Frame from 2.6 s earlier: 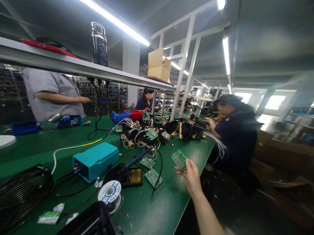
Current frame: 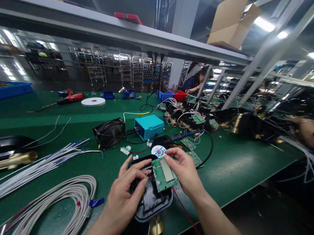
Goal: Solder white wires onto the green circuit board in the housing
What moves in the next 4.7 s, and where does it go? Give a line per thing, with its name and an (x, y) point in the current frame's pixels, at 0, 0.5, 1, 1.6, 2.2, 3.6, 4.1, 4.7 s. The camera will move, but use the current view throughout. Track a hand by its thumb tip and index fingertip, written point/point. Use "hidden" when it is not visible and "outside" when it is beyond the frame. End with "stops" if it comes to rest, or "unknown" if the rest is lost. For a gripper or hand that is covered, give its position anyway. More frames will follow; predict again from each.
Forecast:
green circuit board with LCD: (164, 173) (159, 166) (159, 177) (160, 173) stops
blue soldering iron: (182, 136) (182, 136) (182, 136) (182, 136) (208, 138) (205, 163) stops
right hand: (163, 154)/(163, 154) (160, 154)/(160, 156) (161, 158)/(158, 159) (179, 141)/(183, 139) (204, 134)/(202, 138) (196, 155)/(192, 161) (199, 155)/(194, 160) (196, 154)/(192, 161)

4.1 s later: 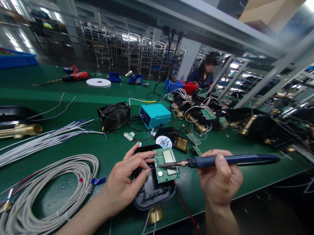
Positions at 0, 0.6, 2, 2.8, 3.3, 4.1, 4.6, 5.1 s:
blue soldering iron: (217, 161) (214, 160) (214, 159) (212, 157) (213, 157) (214, 157) (181, 149) (180, 155)
thin white cable with red and white leads: (152, 168) (151, 169) (151, 169) (151, 169) (151, 169) (151, 169) (152, 169) (156, 175)
right hand: (217, 153)/(208, 157) (213, 152)/(206, 157) (213, 150)/(207, 155) (210, 148)/(204, 155) (214, 149)/(207, 154) (218, 147)/(210, 153) (170, 161)/(173, 147) (169, 162)/(171, 152)

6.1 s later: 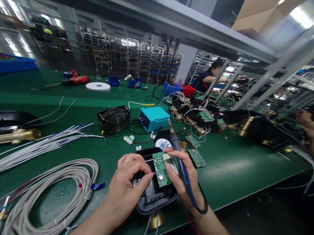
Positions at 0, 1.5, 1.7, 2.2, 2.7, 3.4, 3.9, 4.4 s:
blue soldering iron: (180, 157) (216, 168) (215, 168) (214, 168) (220, 161) (185, 153) (168, 152) (171, 148)
thin white cable with red and white leads: (154, 173) (154, 174) (154, 174) (153, 174) (153, 174) (153, 175) (152, 171) (151, 167)
right hand: (167, 164)/(168, 155) (219, 155)/(209, 165) (218, 155)/(207, 165) (216, 156)/(206, 165) (224, 151)/(210, 156) (167, 174)/(175, 151) (158, 192)/(158, 158) (155, 186)/(161, 148)

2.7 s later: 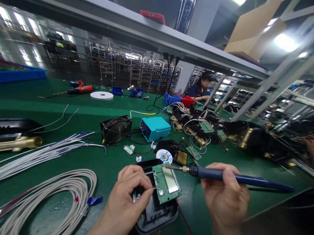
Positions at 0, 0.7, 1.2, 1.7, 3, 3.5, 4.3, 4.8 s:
green circuit board with LCD: (166, 183) (167, 183) (165, 182) (166, 176) (169, 177) (167, 182) (168, 177) (168, 177)
blue soldering iron: (222, 176) (186, 166) (170, 164) (173, 160) (175, 164) (175, 168) (175, 165) (175, 165)
thin white cable with red and white leads: (154, 188) (155, 189) (154, 184) (153, 180) stops
thin white cable with red and white leads: outside outside outside outside outside (138, 225) (129, 201) (129, 199)
right hand: (225, 166)/(212, 170) (168, 188)/(177, 164) (159, 209)/(159, 170) (157, 201)/(162, 160) (159, 189)/(164, 162) (161, 204)/(165, 164) (161, 192)/(165, 164) (160, 192)/(164, 163)

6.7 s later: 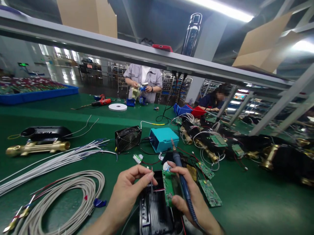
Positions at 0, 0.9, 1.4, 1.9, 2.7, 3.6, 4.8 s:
blue soldering iron: (182, 176) (173, 176) (189, 178) (182, 177) (222, 188) (212, 189) (197, 181)
thin white cable with red and white leads: (152, 175) (159, 187) (161, 189) stops
left hand: (154, 172)/(153, 180) (156, 186)/(156, 194) (156, 186)/(156, 193) (158, 190)/(157, 197) stops
right hand: (173, 197)/(171, 171) (162, 184)/(161, 187) (174, 206)/(177, 179) (172, 205)/(171, 183) (240, 184)/(218, 181) (224, 180)/(209, 184) (189, 181)/(188, 170)

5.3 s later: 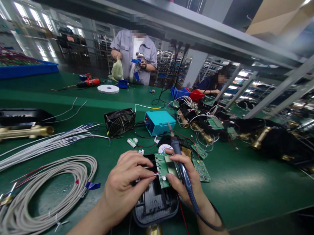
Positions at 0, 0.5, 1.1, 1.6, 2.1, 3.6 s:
blue soldering iron: (180, 161) (179, 161) (180, 161) (189, 163) (220, 168) (207, 158)
left hand: (151, 172)/(154, 178) (155, 176)/(154, 185) (153, 173)/(154, 182) stops
right hand: (166, 172)/(169, 159) (167, 172)/(169, 158) (166, 172)/(168, 158) (179, 167)/(178, 152) (237, 165)/(216, 161) (209, 160)/(206, 148)

